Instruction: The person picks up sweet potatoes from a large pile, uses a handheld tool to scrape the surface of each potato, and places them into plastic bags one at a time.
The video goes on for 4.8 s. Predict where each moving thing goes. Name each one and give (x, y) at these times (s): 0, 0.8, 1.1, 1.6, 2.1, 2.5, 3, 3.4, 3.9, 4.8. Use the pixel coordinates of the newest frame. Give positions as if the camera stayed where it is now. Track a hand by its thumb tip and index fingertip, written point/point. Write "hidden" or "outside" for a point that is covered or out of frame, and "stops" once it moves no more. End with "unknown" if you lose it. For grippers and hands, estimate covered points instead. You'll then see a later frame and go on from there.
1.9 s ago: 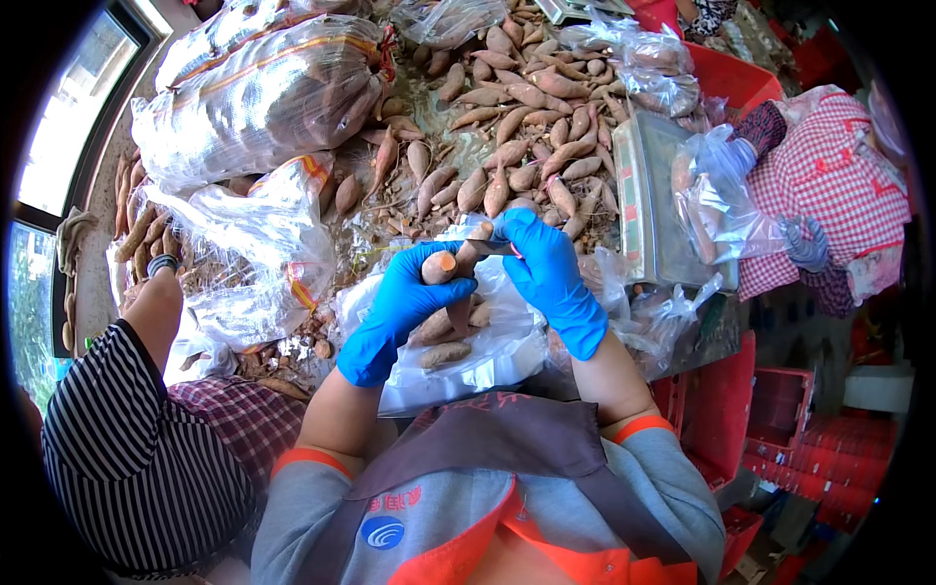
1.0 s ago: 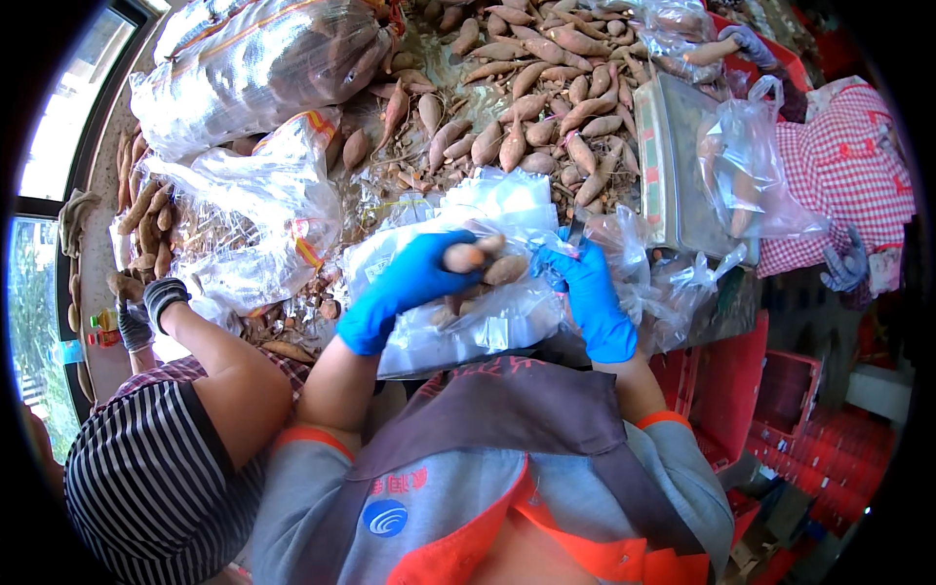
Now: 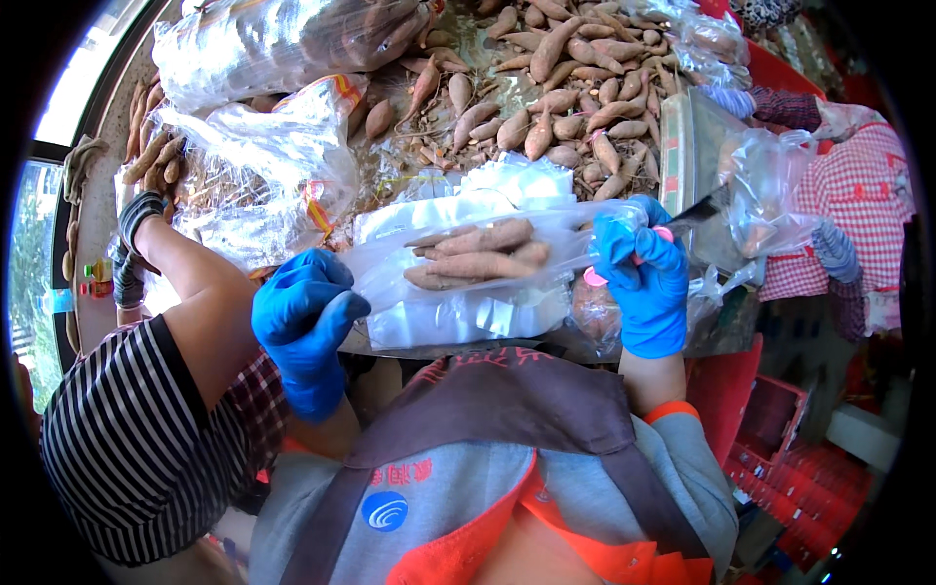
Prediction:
small knife with pink handle: (676, 225) outside (670, 18) (565, 148) (470, 270) (501, 263) (539, 240) (509, 261) (542, 246) (569, 236)
clear plastic bag: (475, 257) (539, 53) outside (573, 32) stops
clear plastic bag: hidden (448, 260) (448, 260) (448, 260) (425, 276) (438, 273) (454, 273) (451, 285) (457, 267) (455, 248)
left hand: (364, 297)/(355, 301) (422, 275)/(421, 239) (427, 283)/(429, 260) (352, 264)/(357, 251) (367, 280)/(381, 278) (411, 270)/(416, 275) (428, 266)/(424, 283) (441, 286)/(419, 299) (431, 282)/(403, 221) (338, 230)/(391, 205)
right hand: (641, 241)/(628, 235) outside outside (458, 272)/(453, 255) (471, 274)/(461, 263) (485, 268)/(484, 253) (514, 254)/(514, 240) (483, 266)/(482, 257) (513, 247)/(510, 244) (526, 234)/(508, 232)

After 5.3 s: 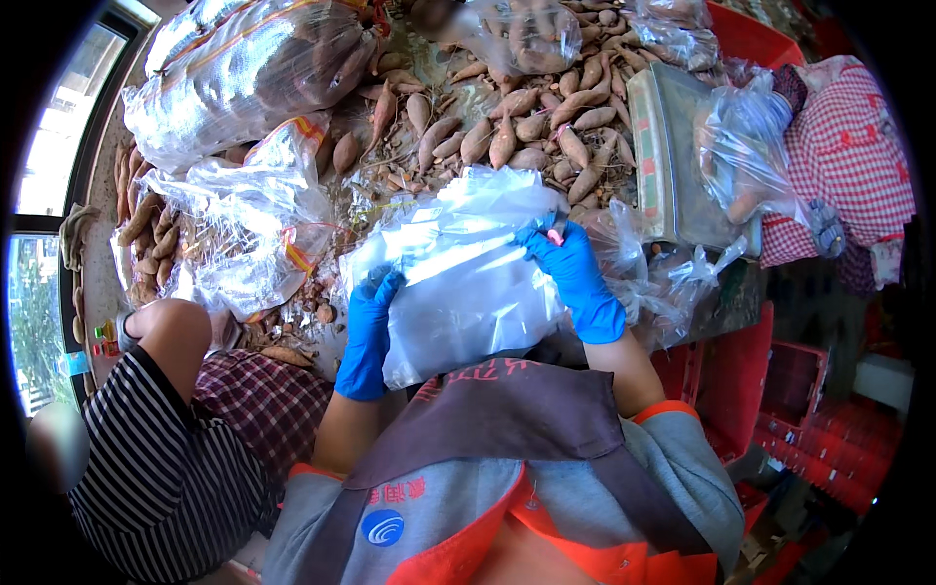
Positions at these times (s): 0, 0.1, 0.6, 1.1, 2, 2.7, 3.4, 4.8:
small knife with pink handle: (556, 233) (559, 232) (563, 235) (529, 226) (523, 247) (504, 268) (507, 265) (533, 219)
plump tapered sweet potato: hidden hidden hidden hidden hidden hidden (480, 137) (464, 237)
left hand: (388, 276)/(385, 264) (358, 269)/(351, 253) (418, 283)/(406, 293) (471, 273)/(466, 216) (449, 305)/(459, 270) (519, 118)/(520, 89) (454, 144)/(471, 128) (455, 247)/(479, 224)
right hand: (522, 234)/(519, 234) (525, 228)/(520, 236) (529, 234)/(532, 235) (487, 241)/(501, 241) (515, 269)/(523, 252) (492, 279)/(507, 278) (494, 278)/(512, 278) (518, 223)/(512, 223)

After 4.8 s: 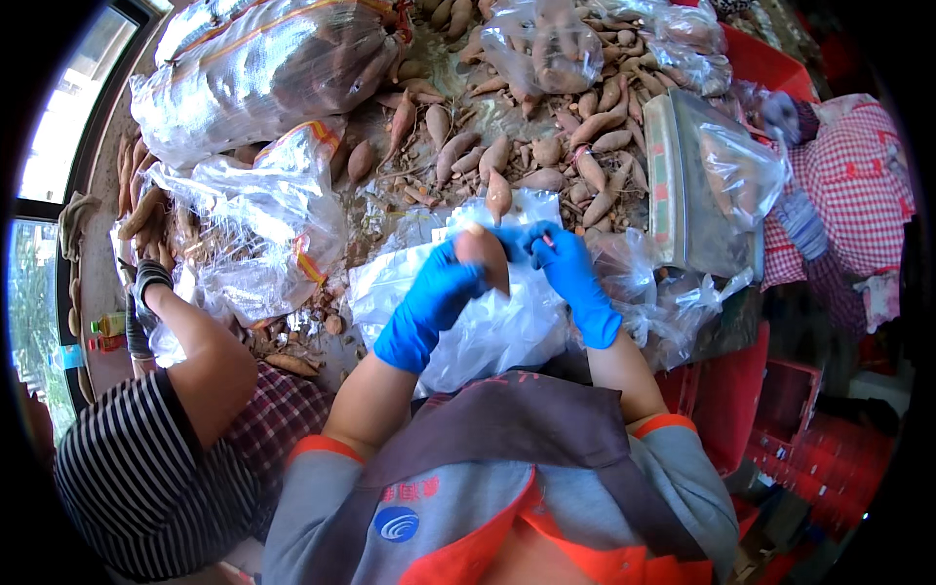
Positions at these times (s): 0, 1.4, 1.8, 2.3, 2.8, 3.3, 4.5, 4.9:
small knife with pink handle: (547, 240) (518, 217) (518, 258) (502, 252) (485, 245) (555, 278) (549, 169) (572, 77)
plump tapered sweet potato: (484, 259) (453, 259) (464, 265) (451, 306) (452, 264) (387, 291) hidden hidden
small pointed sweet potato: (499, 193) (479, 208) (481, 224) (478, 279) (477, 261) (411, 267) (467, 310) (467, 310)
left hand: (477, 270)/(498, 245) (442, 215)/(464, 209) (462, 220)/(480, 209) (463, 264)/(493, 278) (489, 282)/(491, 251) (420, 289)/(424, 248) (444, 296)/(449, 270) (441, 299)/(447, 276)
right hand: (533, 243)/(526, 244) (486, 221)/(482, 185) (493, 267)/(512, 262) (498, 327)/(502, 320) (507, 250)/(497, 235) (526, 286)/(528, 246) (538, 174)/(540, 171) (572, 91)/(578, 77)

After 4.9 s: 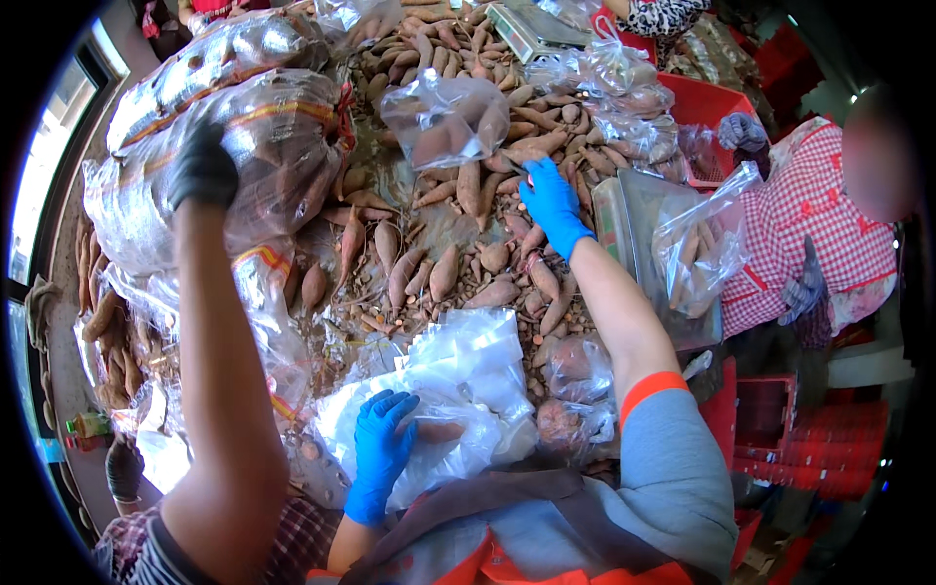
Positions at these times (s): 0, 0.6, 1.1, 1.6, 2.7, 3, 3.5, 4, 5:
small knife with pink handle: (519, 170) (533, 205) (495, 349) (528, 317) (528, 384) (504, 387) (534, 400) (553, 256) (503, 296)
slender sweet potato: hidden (499, 198) (450, 354) (428, 390) (358, 394) (440, 436) (452, 430) (435, 457) (435, 457)
left hand: (412, 424)/(414, 403) (412, 405)/(416, 380) (473, 371)/(455, 328) (444, 399)/(445, 351) (331, 395)/(343, 347) (448, 444)/(438, 407) (452, 435)/(459, 413) (426, 398)/(435, 386) (417, 398)/(426, 389)
right hand: (520, 185)/(526, 169) (519, 211)/(525, 219) (508, 357)/(496, 336) (518, 325)/(511, 328) (494, 399)/(495, 356) (486, 419)/(476, 389) (510, 416)/(501, 397) (540, 264)/(536, 255) (453, 199)/(475, 191)

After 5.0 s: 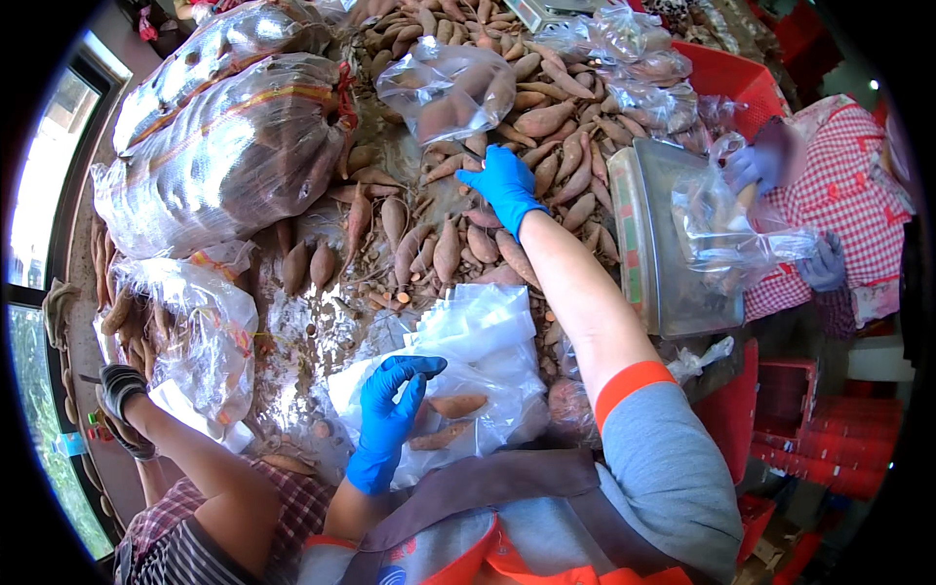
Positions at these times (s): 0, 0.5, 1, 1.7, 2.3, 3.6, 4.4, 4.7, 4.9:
small knife with pink handle: (513, 272) (484, 295) (522, 323) (565, 425) (592, 394) (466, 362) (532, 335) (512, 329) (499, 325)
clear plastic bag: (461, 415) (461, 415) (461, 415) (459, 421) (434, 428) (455, 449) stops
long thick sweet potato: (477, 145) (430, 261) (431, 377) (455, 424) (428, 448) hidden hidden hidden hidden
round pinkish sweet potato: (322, 265) (322, 265) (322, 265) (322, 265) (322, 265) (441, 376) (456, 438) (470, 389) (468, 391)
brown oval sweet potato: (295, 268) (295, 268) (295, 268) (295, 268) (295, 268) (428, 345) (443, 405) (450, 392) (455, 384)
left hand: (421, 377)/(432, 368) (417, 310)/(420, 278) (412, 379)/(469, 345) (413, 410)/(388, 375) (329, 411)/(336, 389) (461, 386)/(433, 322) (474, 439)/(456, 379) (483, 389)/(489, 337) (483, 394)/(493, 349)
right hand: (464, 172)/(488, 163) (458, 314)/(459, 283) (498, 327)/(479, 318) (551, 428)/(542, 429) (574, 433)/(567, 430) (475, 360)/(471, 349) (507, 338)/(497, 333) (485, 332)/(447, 323) (490, 341)/(453, 325)

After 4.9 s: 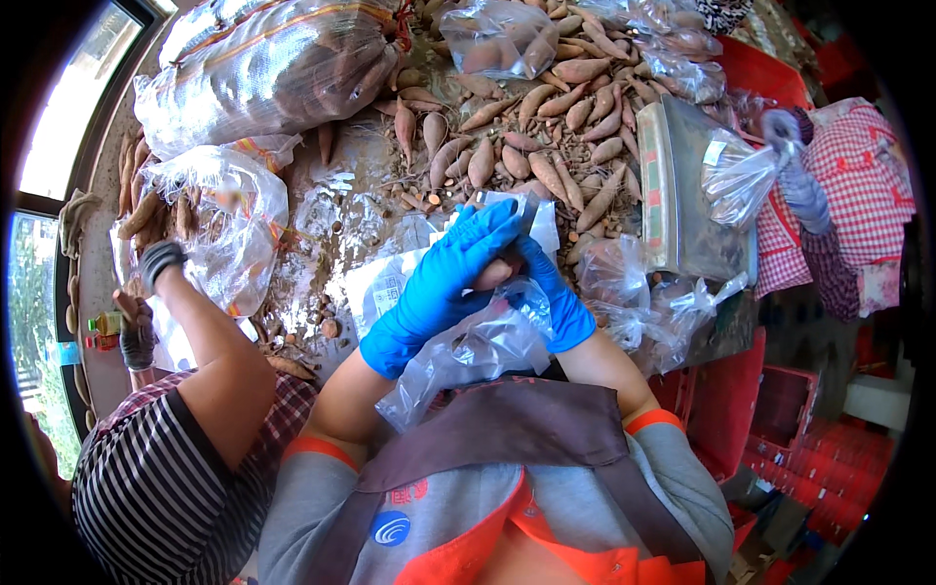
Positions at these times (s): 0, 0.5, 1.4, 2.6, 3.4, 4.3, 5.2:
small knife with pink handle: (526, 222) (534, 220) (546, 217) (587, 346) (637, 337) (672, 332) hidden
clear plastic bag: (468, 351) (468, 351) (468, 351) (478, 354) (486, 340) (497, 317) (512, 313)
long thick sweet potato: hidden hidden hidden (483, 334) (483, 334) (486, 305) hidden
round pinkish sweet potato: (493, 272) (454, 254) (453, 292) (417, 344) (437, 300) (468, 285) hidden
brown oval sweet potato: (481, 257) (492, 243) (487, 287) (428, 301) (514, 342) (520, 318) hidden
left hand: (506, 281)/(523, 224) (477, 258)/(482, 215) (495, 311)/(500, 262) (395, 312)/(451, 262) (454, 322)/(426, 235) (366, 315)/(374, 299) (454, 260)/(466, 258)
right hand: (517, 233)/(482, 220) (483, 265)/(494, 202) (563, 223)/(555, 216) (553, 359)/(544, 337) (612, 371)/(594, 372) (686, 335)/(676, 353) (530, 181)/(551, 149)

